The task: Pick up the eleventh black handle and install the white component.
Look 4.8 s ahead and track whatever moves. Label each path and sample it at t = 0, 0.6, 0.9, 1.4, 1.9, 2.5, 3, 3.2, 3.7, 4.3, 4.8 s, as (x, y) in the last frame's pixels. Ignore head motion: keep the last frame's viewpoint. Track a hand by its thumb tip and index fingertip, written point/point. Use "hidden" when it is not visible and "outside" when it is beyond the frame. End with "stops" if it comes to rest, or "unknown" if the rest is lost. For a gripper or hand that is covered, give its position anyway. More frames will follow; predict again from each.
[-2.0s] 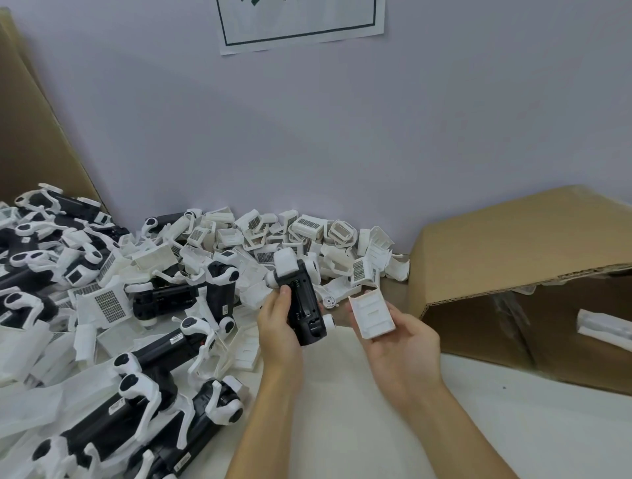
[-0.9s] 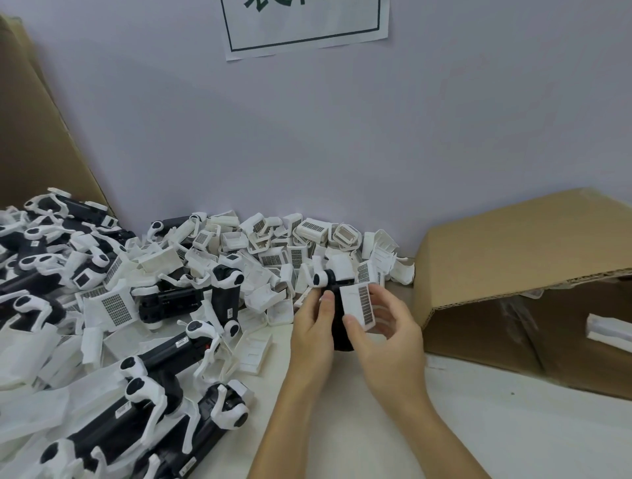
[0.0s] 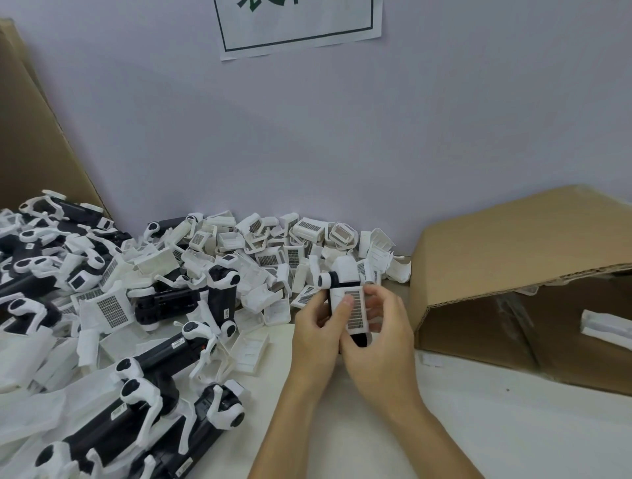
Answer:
black robot dog body with white legs: (348, 304) (359, 319) (363, 319) (359, 312) (362, 309) (339, 298) (334, 294) (340, 297) (343, 311) (343, 307) (355, 305)
white cover with grid panel: (350, 309) (357, 319) (362, 319) (359, 307) (361, 304) (338, 292) (337, 293) (342, 294) (349, 301) (342, 303) (370, 298)
left hand: (348, 296)/(354, 289) (346, 288)/(370, 307) (347, 289)/(374, 309) (352, 297)/(372, 298) (361, 306)/(369, 294) (335, 293)/(349, 293) (341, 294)/(336, 295) (332, 288)/(341, 299) (313, 286)/(315, 277) (303, 289)/(315, 286) (322, 283)/(329, 271)
right hand: (336, 315)/(356, 289) (364, 291)/(338, 300) (358, 290)/(343, 300) (367, 295)/(346, 296) (364, 304)/(352, 295) (359, 306)/(351, 296) (337, 321)/(349, 290) (340, 319)/(355, 291) (373, 308)/(360, 309) (352, 325)/(358, 293) (388, 303)/(358, 300)

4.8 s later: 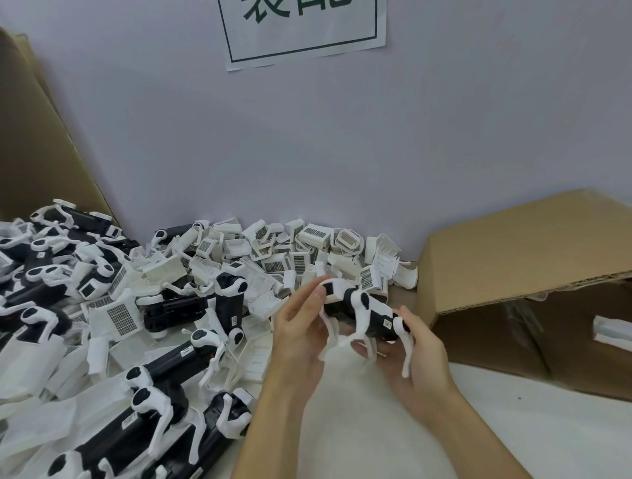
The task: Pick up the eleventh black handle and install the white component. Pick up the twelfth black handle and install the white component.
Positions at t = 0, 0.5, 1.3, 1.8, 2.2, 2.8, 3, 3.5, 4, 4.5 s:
black robot dog body with white legs: (363, 312) (359, 314) (362, 314) (356, 293) (340, 300) (393, 256) (567, 137) outside hidden hidden
white cover with grid panel: (378, 305) (366, 310) (345, 318) (361, 290) (342, 299) (495, 277) (565, 268) outside hidden hidden
left hand: (330, 291)/(336, 278) (340, 294)/(335, 274) (341, 290)/(336, 275) (335, 300)/(359, 302) (346, 288)/(354, 307) (293, 302)/(311, 300) (308, 308)/(331, 308) (331, 327)/(345, 324) (351, 307)/(343, 298) (241, 294)/(244, 271)
right hand: (395, 309)/(366, 307) (394, 307)/(350, 319) (381, 318)/(344, 331) (355, 319)/(374, 299) (334, 338)/(357, 299) (412, 250)/(397, 247) (568, 171)/(503, 182) (371, 343)/(360, 327) (373, 340)/(362, 329) (373, 341)/(358, 332)

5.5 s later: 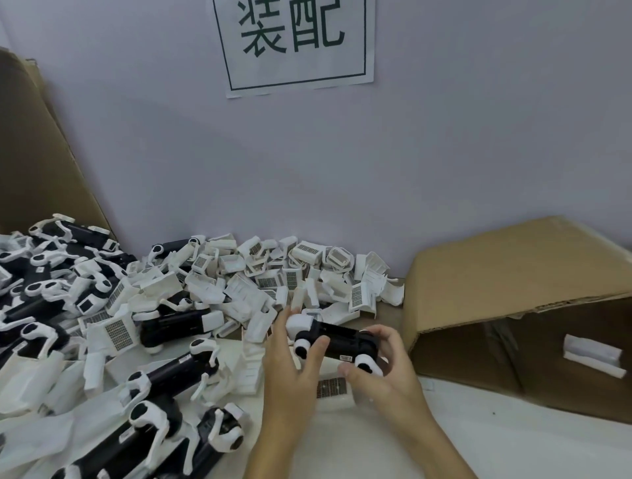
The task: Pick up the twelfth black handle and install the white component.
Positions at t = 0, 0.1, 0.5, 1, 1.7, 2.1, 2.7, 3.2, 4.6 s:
black robot dog body with white legs: (334, 342) (336, 336) (345, 325) (346, 326) (349, 318) (372, 342) (352, 331) (305, 340) (336, 327)
left hand: (326, 332)/(296, 301) (325, 333)/(292, 309) (344, 317)/(354, 331) (347, 320)/(353, 312) (351, 326)/(357, 310) (353, 352)/(377, 325) (340, 343)/(361, 325) (312, 309)/(317, 316) (339, 322)/(343, 312)
right hand: (338, 373)/(359, 335) (334, 373)/(364, 334) (328, 361)/(373, 328) (329, 363)/(354, 325) (337, 361)/(367, 307) (350, 343)/(381, 309) (340, 352)/(378, 307) (373, 348)/(362, 328) (348, 350)/(338, 334)

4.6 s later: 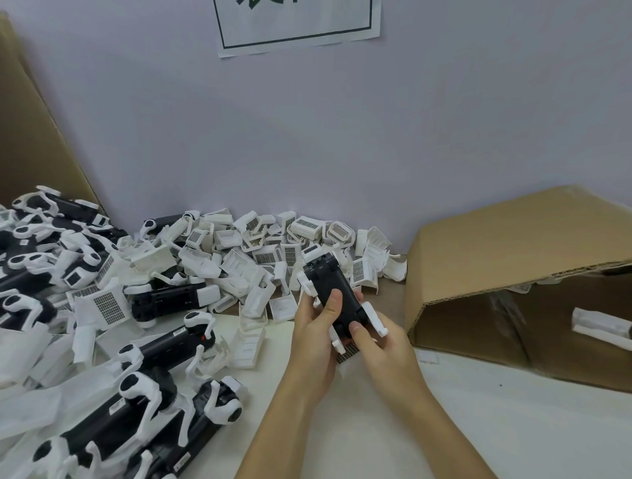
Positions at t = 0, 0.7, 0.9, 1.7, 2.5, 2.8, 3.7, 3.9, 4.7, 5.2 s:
black robot dog body with white legs: (338, 297) (338, 297) (336, 297) (337, 296) (336, 297) (337, 298) (367, 270) (342, 280) (296, 295) (329, 300)
white cover with grid panel: (347, 354) (347, 354) (347, 354) (347, 354) (347, 354) (347, 354) (347, 354) (347, 354) (360, 334) (384, 319)
left hand: (342, 293)/(345, 284) (343, 295)/(344, 282) (343, 295)/(344, 282) (345, 297)/(345, 284) (345, 297)/(345, 284) (346, 297)/(346, 286) (323, 283)/(343, 286) (330, 265)/(347, 283) (296, 281)/(302, 280) (329, 289)/(338, 280)
right hand: (350, 323)/(340, 306) (350, 324)/(340, 311) (349, 321)/(340, 302) (353, 327)/(339, 312) (356, 329)/(340, 309) (353, 329)/(339, 307) (372, 311)/(384, 292) (358, 324)/(363, 296) (323, 341)/(343, 315) (405, 294)/(363, 310)

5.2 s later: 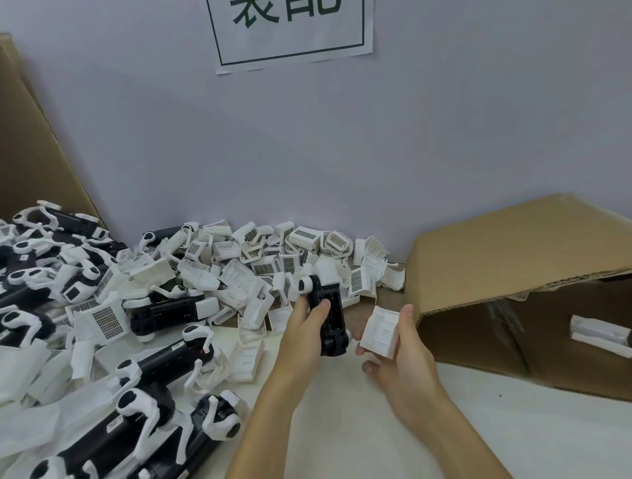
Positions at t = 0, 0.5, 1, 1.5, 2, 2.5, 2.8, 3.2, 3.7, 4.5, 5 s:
black robot dog body with white legs: (327, 312) (322, 313) (300, 307) (307, 308) (352, 324) (351, 321) (358, 325) (355, 322) (344, 320) (349, 320) (353, 319)
white cover with grid panel: (380, 332) (361, 319) (358, 365) (362, 344) (371, 322) (354, 324) (358, 327) (356, 329) (350, 325) (359, 323) (358, 324)
left hand: (327, 301)/(336, 292) (319, 298)/(329, 290) (297, 292)/(306, 287) (304, 294)/(313, 287) (361, 305)/(368, 292) (352, 304)/(351, 302) (353, 305)/(359, 308) (355, 309)/(361, 300) (348, 306)/(354, 293) (341, 306)/(357, 294) (363, 311)/(364, 296)
right hand: (402, 304)/(361, 321) (356, 323)/(351, 306) (361, 381)/(322, 369) (350, 341)/(362, 311) (359, 319)/(374, 296) (360, 320)/(360, 303) (366, 316)/(360, 306) (368, 318)/(364, 306) (347, 326)/(349, 301) (347, 325)/(350, 307) (350, 328)/(349, 310)

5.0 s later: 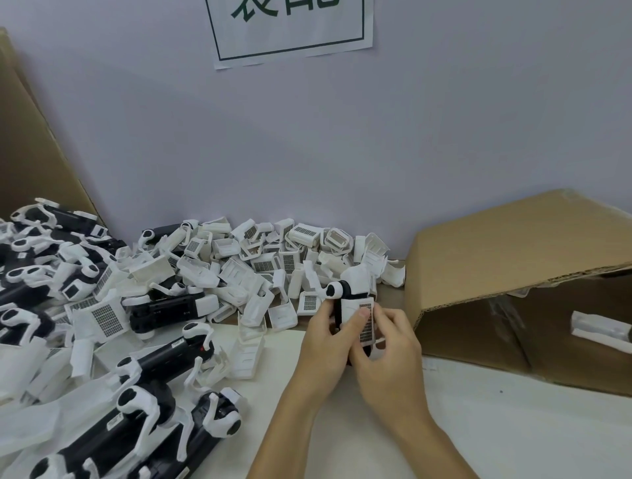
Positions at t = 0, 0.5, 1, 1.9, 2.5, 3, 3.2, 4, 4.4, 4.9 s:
black robot dog body with white legs: (354, 316) (353, 324) (357, 326) (361, 314) (351, 315) (332, 299) (337, 300) (335, 314) (339, 323) (338, 332)
white cover with grid panel: (358, 321) (354, 330) (357, 330) (361, 314) (350, 314) (334, 301) (339, 296) (341, 304) (345, 312) (344, 320)
left hand: (363, 307)/(365, 293) (356, 313)/(364, 311) (350, 299)/(363, 313) (363, 314)/(370, 305) (349, 310)/(363, 314) (334, 295)/(345, 306) (319, 289)/(349, 300) (314, 301)/(307, 283) (319, 300)/(313, 284) (316, 307)/(311, 292)
right hand: (351, 324)/(349, 307) (368, 304)/(343, 310) (368, 304)/(343, 325) (374, 307)/(357, 306) (356, 316)/(349, 311) (337, 324)/(349, 299) (336, 328)/(354, 296) (362, 315)/(349, 317) (365, 326)/(349, 325) (365, 338)/(346, 335)

